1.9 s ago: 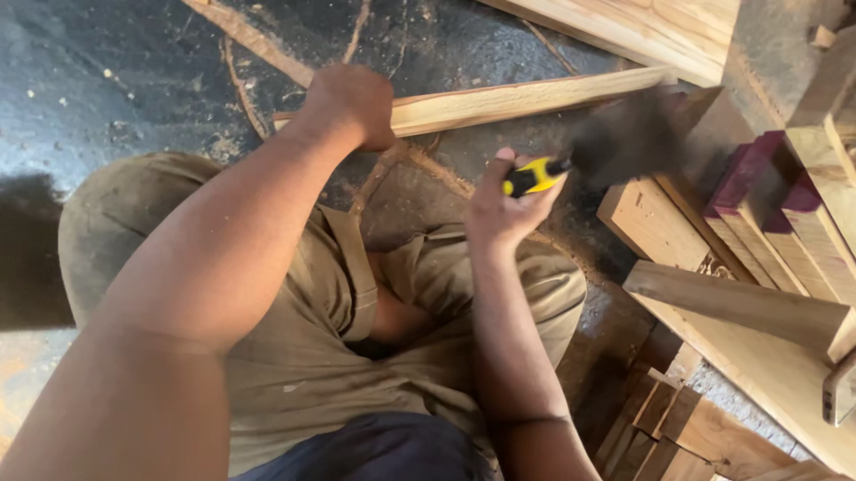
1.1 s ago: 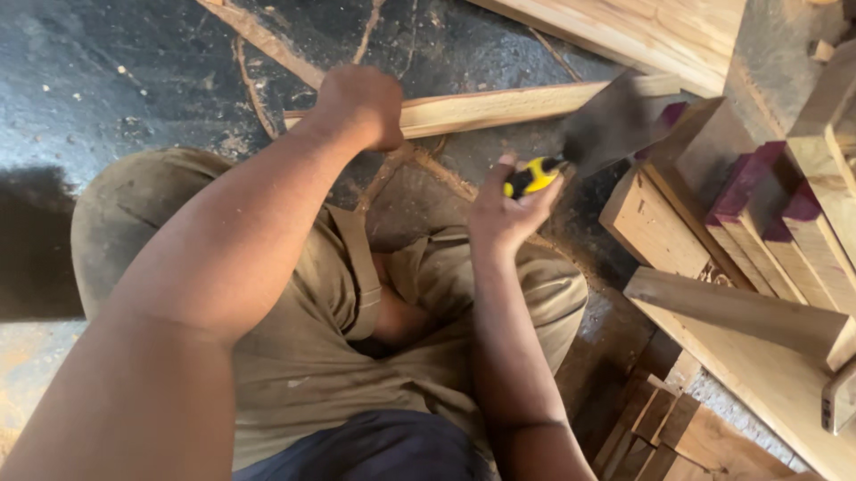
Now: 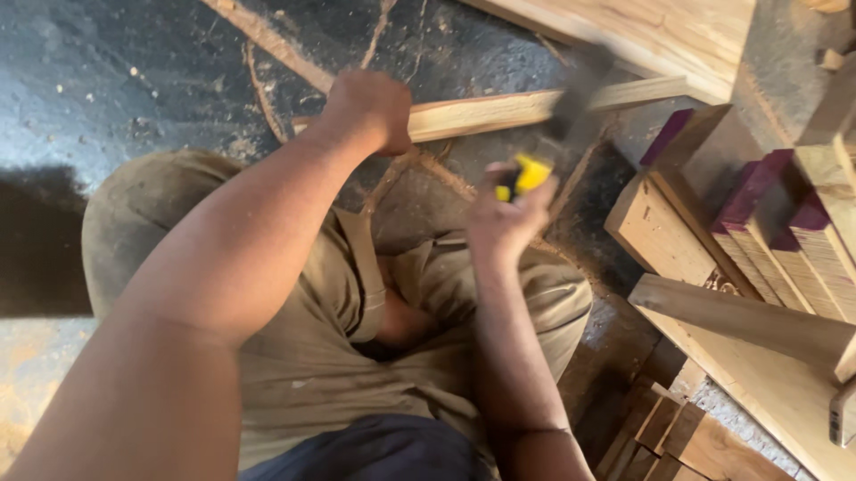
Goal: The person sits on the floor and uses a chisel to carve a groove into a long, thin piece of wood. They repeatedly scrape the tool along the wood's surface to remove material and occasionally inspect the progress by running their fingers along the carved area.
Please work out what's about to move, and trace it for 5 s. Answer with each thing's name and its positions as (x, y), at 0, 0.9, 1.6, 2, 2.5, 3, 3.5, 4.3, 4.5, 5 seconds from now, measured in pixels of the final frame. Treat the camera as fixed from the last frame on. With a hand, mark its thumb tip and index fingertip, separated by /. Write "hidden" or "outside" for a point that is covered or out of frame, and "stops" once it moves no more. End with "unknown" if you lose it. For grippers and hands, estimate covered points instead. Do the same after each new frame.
wide chisel with yellow and black handle: (550, 147) (565, 177) (556, 153) (546, 145) (523, 138) (586, 172) (596, 205) (608, 170) (501, 127) (560, 145)
long thin pale wooden board: (498, 114) (499, 113) (502, 116) (511, 118) (512, 122) (525, 118) (538, 118) (533, 116) stops
left hand: (399, 144)/(384, 119) (397, 139)/(387, 121) (371, 149)/(358, 123) (371, 143)/(371, 128) (392, 146)/(387, 129) (392, 142)/(392, 122) (397, 143)/(398, 119) (395, 147)/(395, 126) (394, 144)/(394, 122) (397, 139)/(397, 119)
right hand: (495, 172)/(509, 172) (499, 175)/(515, 174) (505, 176)/(525, 173) (504, 178)/(514, 178) (517, 177)/(516, 175) (521, 178)/(534, 176) (521, 169)/(530, 164) (543, 162)/(563, 166) (482, 171)/(497, 165) (523, 169)/(534, 162)

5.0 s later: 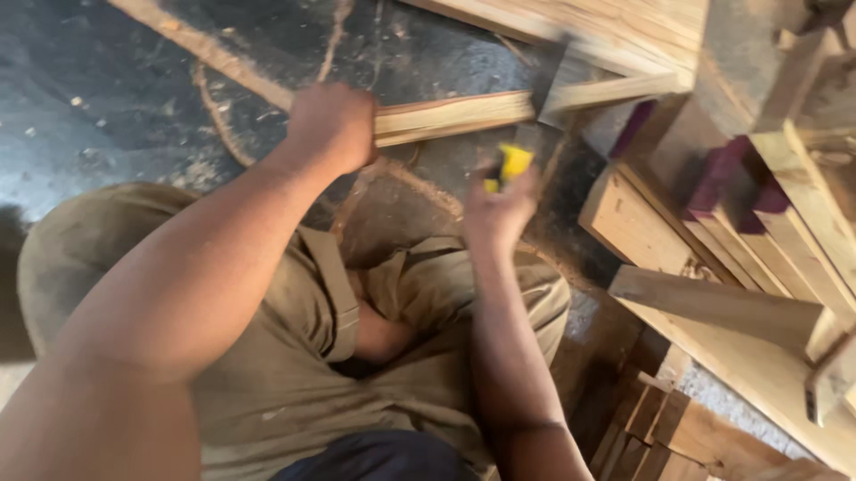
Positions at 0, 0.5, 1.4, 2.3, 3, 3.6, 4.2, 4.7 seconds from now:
wide chisel with yellow and black handle: (527, 136) (558, 162) (505, 145) (487, 126) (448, 130) (532, 128) (447, 126) (459, 117)
left hand: (362, 143)/(360, 122) (360, 150)/(361, 130) (360, 145)/(359, 120) (362, 142)/(359, 118) (353, 145)/(345, 123) (352, 146)/(337, 123) (350, 140)/(340, 121) (345, 143)/(336, 122)
right hand: (492, 163)/(502, 155) (499, 166)/(514, 172) (470, 168)/(487, 153) (465, 172)/(482, 165) (439, 183)/(459, 168) (480, 156)/(498, 158) (441, 182)/(460, 151) (449, 165)/(466, 153)

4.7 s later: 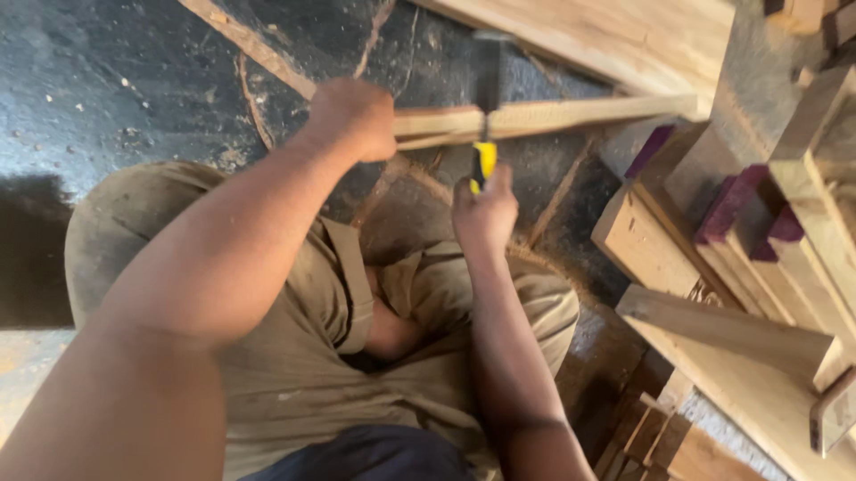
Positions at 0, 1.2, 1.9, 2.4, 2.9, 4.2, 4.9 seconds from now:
wide chisel with yellow and black handle: (486, 128) (473, 138) (545, 171) (452, 132) (497, 128) (526, 141) (517, 143)
long thin pale wooden board: (516, 120) (523, 112) (525, 117) (523, 113) (528, 115) (516, 120) (534, 118)
left hand: (376, 143)/(369, 122) (381, 138)/(374, 118) (367, 143)/(360, 127) (359, 136)/(357, 123) (365, 132)/(361, 127) (359, 138)/(354, 133) (341, 151)/(329, 134)
right hand: (472, 172)/(489, 163) (466, 181)/(480, 171) (489, 172)/(505, 164) (449, 184)/(468, 171) (478, 170)/(498, 159) (483, 170)/(499, 165) (482, 180)/(485, 191)

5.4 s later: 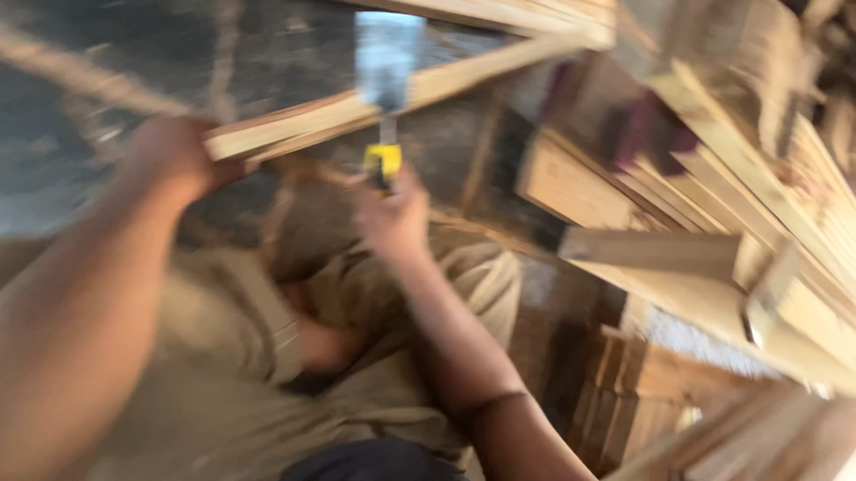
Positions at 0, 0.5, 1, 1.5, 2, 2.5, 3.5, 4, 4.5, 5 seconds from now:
wide chisel with yellow and black handle: (387, 128) (449, 148) (471, 148) (516, 178) (490, 172) (422, 156) (399, 116) (436, 117) (480, 133) (439, 145)
long thin pale wooden board: (408, 94) (442, 90) (448, 83) (455, 80) (453, 81) (455, 81) (449, 83) (453, 79) stops
left hand: (251, 168)/(231, 143) (300, 158)/(275, 155) (305, 161)/(290, 142) (302, 162)/(288, 143) (306, 160)/(294, 144) (308, 158)/(297, 139) (302, 159)/(289, 142) (297, 154)/(291, 138) (302, 155)/(288, 142) (303, 158)/(289, 140)
right hand: (359, 180)/(370, 178) (392, 172)/(405, 164) (405, 160)/(422, 150) (432, 171)/(451, 166) (403, 159)/(413, 164) (388, 169)/(394, 164) (390, 163)/(399, 150) (395, 157)/(407, 149) (416, 165)/(432, 161) (393, 168)/(408, 162)

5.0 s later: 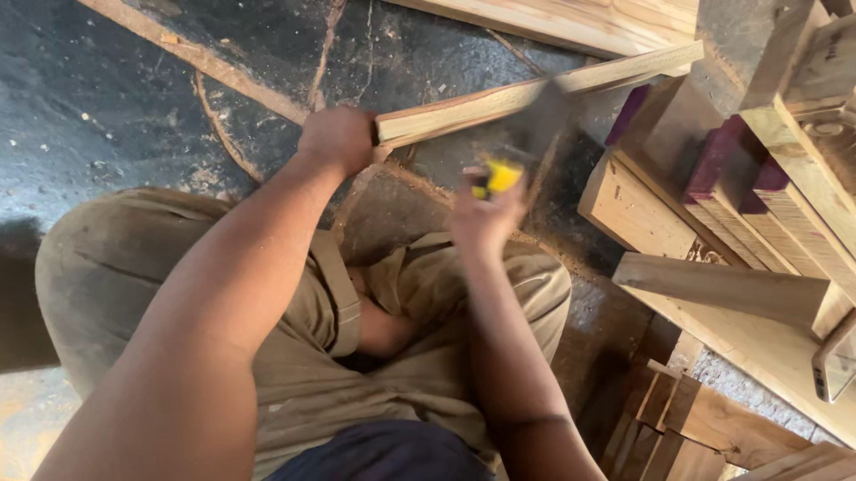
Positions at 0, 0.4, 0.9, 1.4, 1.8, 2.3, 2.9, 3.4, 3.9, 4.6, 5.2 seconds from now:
wide chisel with yellow and black handle: (518, 154) (522, 167) (438, 131) (445, 123) (460, 134) (498, 128) (512, 161) (428, 139) (447, 125) (440, 141) (487, 139)
left hand: (384, 151)/(373, 133) (385, 151)/(375, 132) (385, 152)/(370, 134) (381, 151)/(374, 132) (385, 152)/(374, 129) (383, 141)/(375, 125) (380, 150)/(373, 131) (370, 137)/(373, 132) (378, 145)/(377, 131) (373, 144)/(370, 131) (364, 138)/(369, 128)
right hand: (469, 170)/(484, 166) (466, 174)/(484, 166) (446, 172)/(455, 161) (443, 177)/(450, 167) (449, 186)/(460, 171) (458, 175)/(474, 171) (465, 178)/(484, 175) (439, 184)/(448, 169) (439, 174)/(450, 162) (441, 177)/(451, 169) (446, 176)/(461, 178)

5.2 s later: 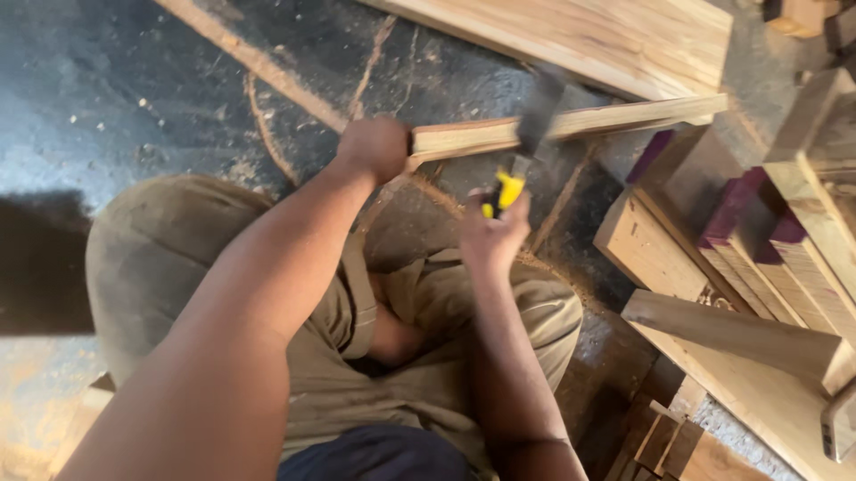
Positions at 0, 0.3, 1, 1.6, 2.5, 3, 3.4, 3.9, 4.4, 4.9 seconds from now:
wide chisel with yellow and black handle: (519, 163) (476, 155) (443, 153) (510, 153) (469, 166) (452, 147) (455, 159) (527, 165) (533, 158) (542, 167)
right hand: (476, 194)/(490, 197) (463, 195)/(477, 193) (451, 196)/(462, 189) (464, 183)/(478, 184) (451, 190)/(466, 188) (443, 191)/(459, 186) (447, 201)/(462, 195) (482, 186)/(498, 188) (482, 182)/(499, 176) (487, 185)/(498, 186)

